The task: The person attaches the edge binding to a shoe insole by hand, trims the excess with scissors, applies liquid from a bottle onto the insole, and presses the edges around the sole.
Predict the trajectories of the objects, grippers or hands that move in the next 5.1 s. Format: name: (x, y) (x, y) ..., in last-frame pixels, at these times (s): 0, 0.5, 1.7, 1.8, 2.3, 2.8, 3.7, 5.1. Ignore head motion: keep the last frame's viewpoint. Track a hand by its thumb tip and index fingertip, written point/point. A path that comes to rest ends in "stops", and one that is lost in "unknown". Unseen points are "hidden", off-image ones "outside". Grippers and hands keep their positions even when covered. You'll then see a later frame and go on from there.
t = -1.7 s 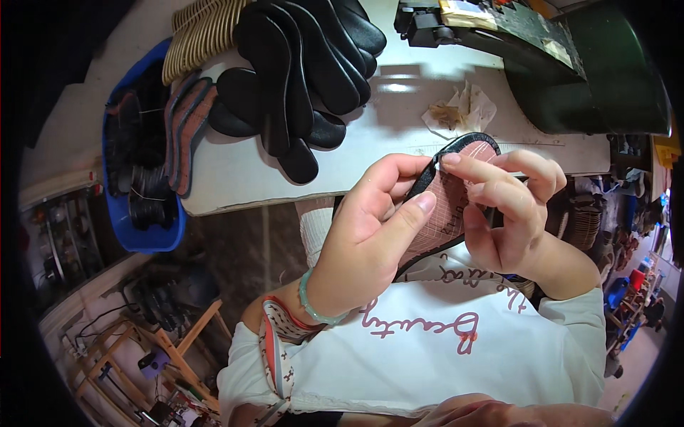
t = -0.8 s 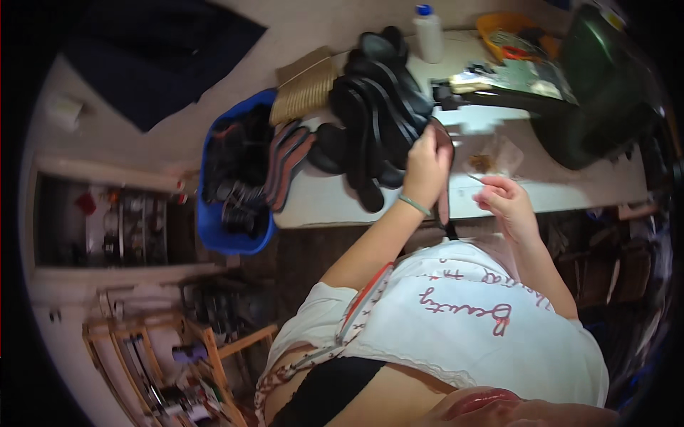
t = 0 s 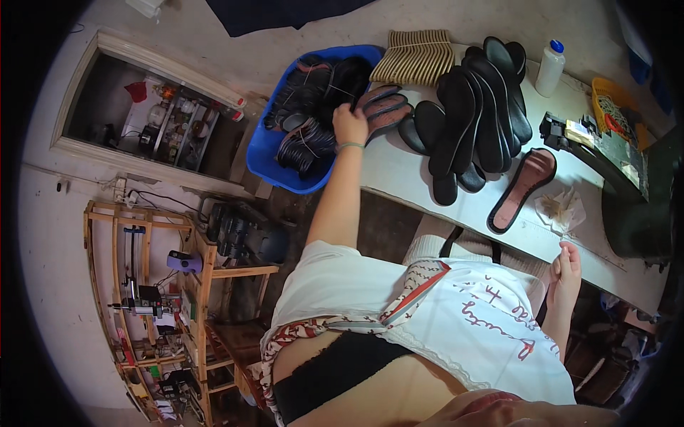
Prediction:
pink and black insole with printed numbers: (382, 120) (364, 117) (551, 183) (547, 178) (541, 189) (537, 186) (529, 192) (512, 186)
left hand: (366, 107)/(353, 101) (366, 125)/(349, 114) (548, 179)/(550, 176) (545, 177)/(543, 169) (545, 194)/(547, 168) (543, 185)/(542, 162) (530, 183)/(536, 171) (519, 205)/(518, 166)
right hand: (563, 250)/(560, 244) (565, 246)/(569, 235) (557, 204)/(557, 190) (553, 195)/(552, 190) (550, 211)/(548, 205) (528, 206)/(533, 206) (531, 209)/(532, 196) (515, 227)/(523, 210)

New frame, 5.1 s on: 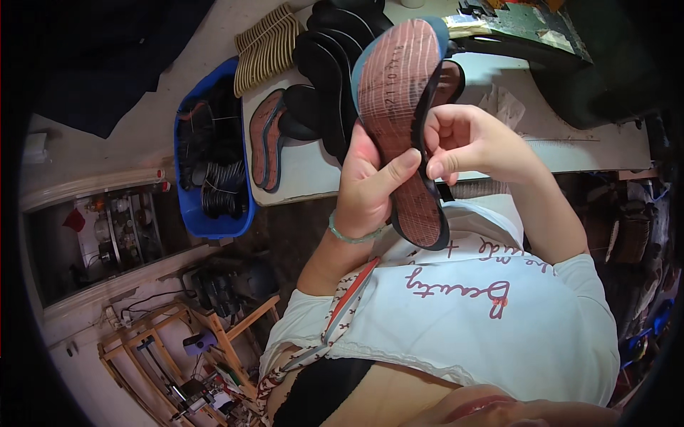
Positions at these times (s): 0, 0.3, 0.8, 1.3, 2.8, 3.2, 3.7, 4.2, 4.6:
pink and black insole with printed numbers: (400, 133) (398, 123) (399, 123) (392, 119) (413, 148) (415, 144) (421, 151) (418, 167) (428, 182)
left hand: (416, 155)/(396, 106) (422, 145)/(386, 97) (363, 129)/(382, 100) (414, 132)/(400, 99) (414, 137)/(427, 119) (420, 136)/(424, 110) (429, 143)/(425, 109) (425, 145)/(434, 120) (436, 144)/(452, 128)
right hand: (428, 180)/(432, 151) (424, 177)/(442, 172) (430, 155)/(453, 162) (442, 146)/(472, 132) (438, 161)/(437, 147) (466, 144)/(455, 86) (481, 154)/(479, 132) (481, 168)/(457, 134) (476, 176)/(469, 158)

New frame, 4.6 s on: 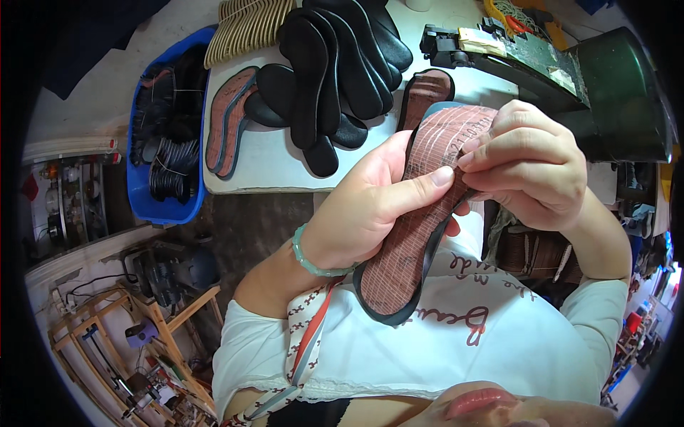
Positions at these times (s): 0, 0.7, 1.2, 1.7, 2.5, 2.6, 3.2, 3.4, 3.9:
pink and black insole with printed numbers: (427, 197) (417, 201) (404, 183) (400, 159) (404, 67) (401, 64) (397, 82) (422, 61) (460, 51)
left hand: (449, 159)/(457, 142) (456, 212)/(447, 151) (423, 188)/(423, 139) (420, 171)/(405, 116) (390, 67)/(396, 43) (388, 70)/(392, 46) (388, 135)/(406, 122) (368, 38)/(398, 57) (458, 15)/(456, 11)
right hand: (480, 199)/(481, 181) (470, 188)/(466, 181) (483, 200)/(488, 178) (430, 169)/(434, 165) (430, 138)/(421, 137) (433, 134)/(423, 134) (442, 131)/(412, 130) (460, 116)/(435, 112) (489, 93)/(467, 87)

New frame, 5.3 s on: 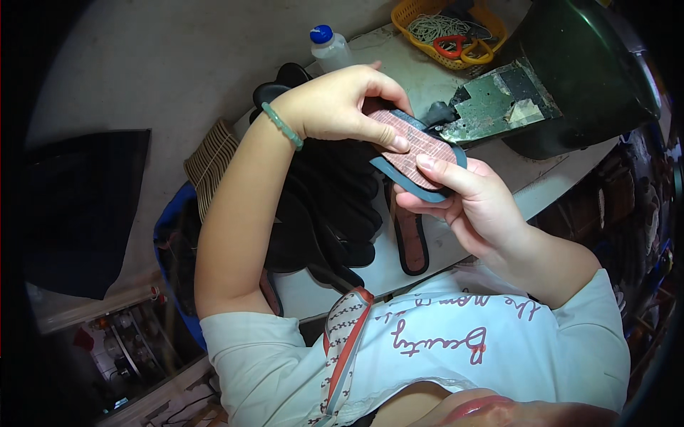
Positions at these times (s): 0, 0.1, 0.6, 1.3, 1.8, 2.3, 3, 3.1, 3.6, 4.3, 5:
pink and black insole with printed numbers: (390, 137) (389, 135) (364, 132) (405, 223) (469, 208) (446, 185) (414, 159) (413, 158) (400, 150) (373, 151) (443, 209)
left hand: (398, 148)/(402, 122) (393, 150)/(398, 124) (391, 142)/(398, 132) (411, 155)/(396, 174) (402, 140)/(400, 177) (388, 117)/(371, 155) (402, 151)/(389, 114) (409, 150)/(398, 123) (401, 136)/(385, 128) (365, 132)/(351, 139) (410, 169)/(419, 177)
right hand: (428, 157)/(405, 160) (426, 160)/(406, 165) (414, 159)/(395, 174) (432, 151)/(428, 172) (476, 192)/(461, 200) (456, 192)/(439, 201) (450, 188)/(429, 192) (447, 180)/(426, 187) (427, 185)/(407, 195) (403, 159)/(388, 176) (446, 176)/(438, 198)

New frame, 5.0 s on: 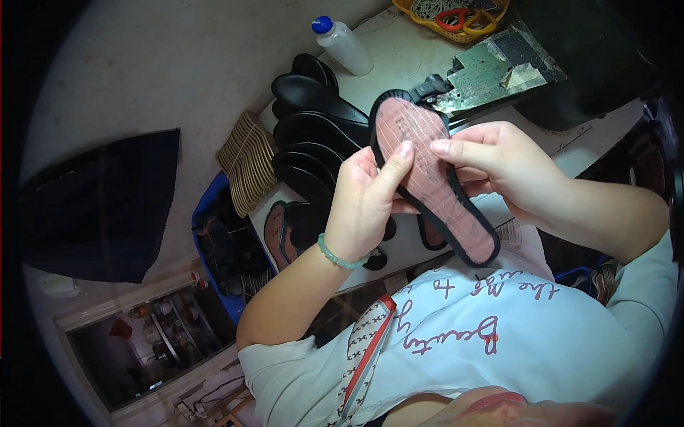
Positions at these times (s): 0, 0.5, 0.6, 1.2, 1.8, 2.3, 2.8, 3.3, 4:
pink and black insole with printed numbers: (427, 176) (421, 156) (421, 152) (322, 207) (319, 189) (318, 210) stops
pink insole with blue-gray edging and dark smudges: (284, 235) (284, 235) (284, 235) (285, 243) (286, 247) (248, 275) (380, 252) (470, 232) (404, 230)
left hand: (407, 143)/(421, 150) (387, 120)/(383, 157) (388, 110)/(380, 152) (291, 177)/(304, 190) (301, 256)/(272, 258) (265, 278)/(257, 272) (368, 248)/(368, 211) (441, 238)/(451, 193) (425, 274)/(384, 190)
right hand: (440, 147)/(437, 169) (476, 187)/(476, 217) (475, 178)/(476, 210) (377, 276)/(377, 223) (350, 218)/(335, 202) (385, 239)/(366, 198) (406, 275)/(391, 249) (478, 228)/(457, 157) (432, 247)/(440, 236)

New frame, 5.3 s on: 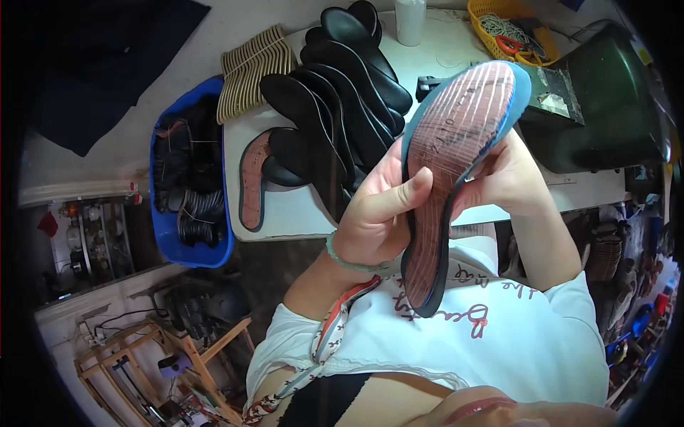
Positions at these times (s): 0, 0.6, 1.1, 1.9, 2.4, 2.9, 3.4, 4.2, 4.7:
pink insole with blue-gray edging and dark smudges: (441, 181) (407, 161) (410, 191) (409, 217) (395, 196) (404, 177) (381, 147) (424, 112) (447, 106)
left hand: (421, 165)/(441, 133) (426, 185)/(400, 127) (440, 208)/(421, 130) (435, 228)/(429, 169) (395, 200)/(403, 148) (420, 206)/(398, 139) (404, 156)/(373, 112) (393, 106)/(399, 77) (440, 68)/(431, 51)
right hand: (448, 205)/(439, 177) (432, 182)/(425, 167) (474, 184)/(464, 137) (455, 218)/(458, 192) (469, 188)/(463, 176) (433, 183)/(437, 193) (417, 188)/(409, 178) (457, 149)/(454, 166) (476, 134)/(455, 133)

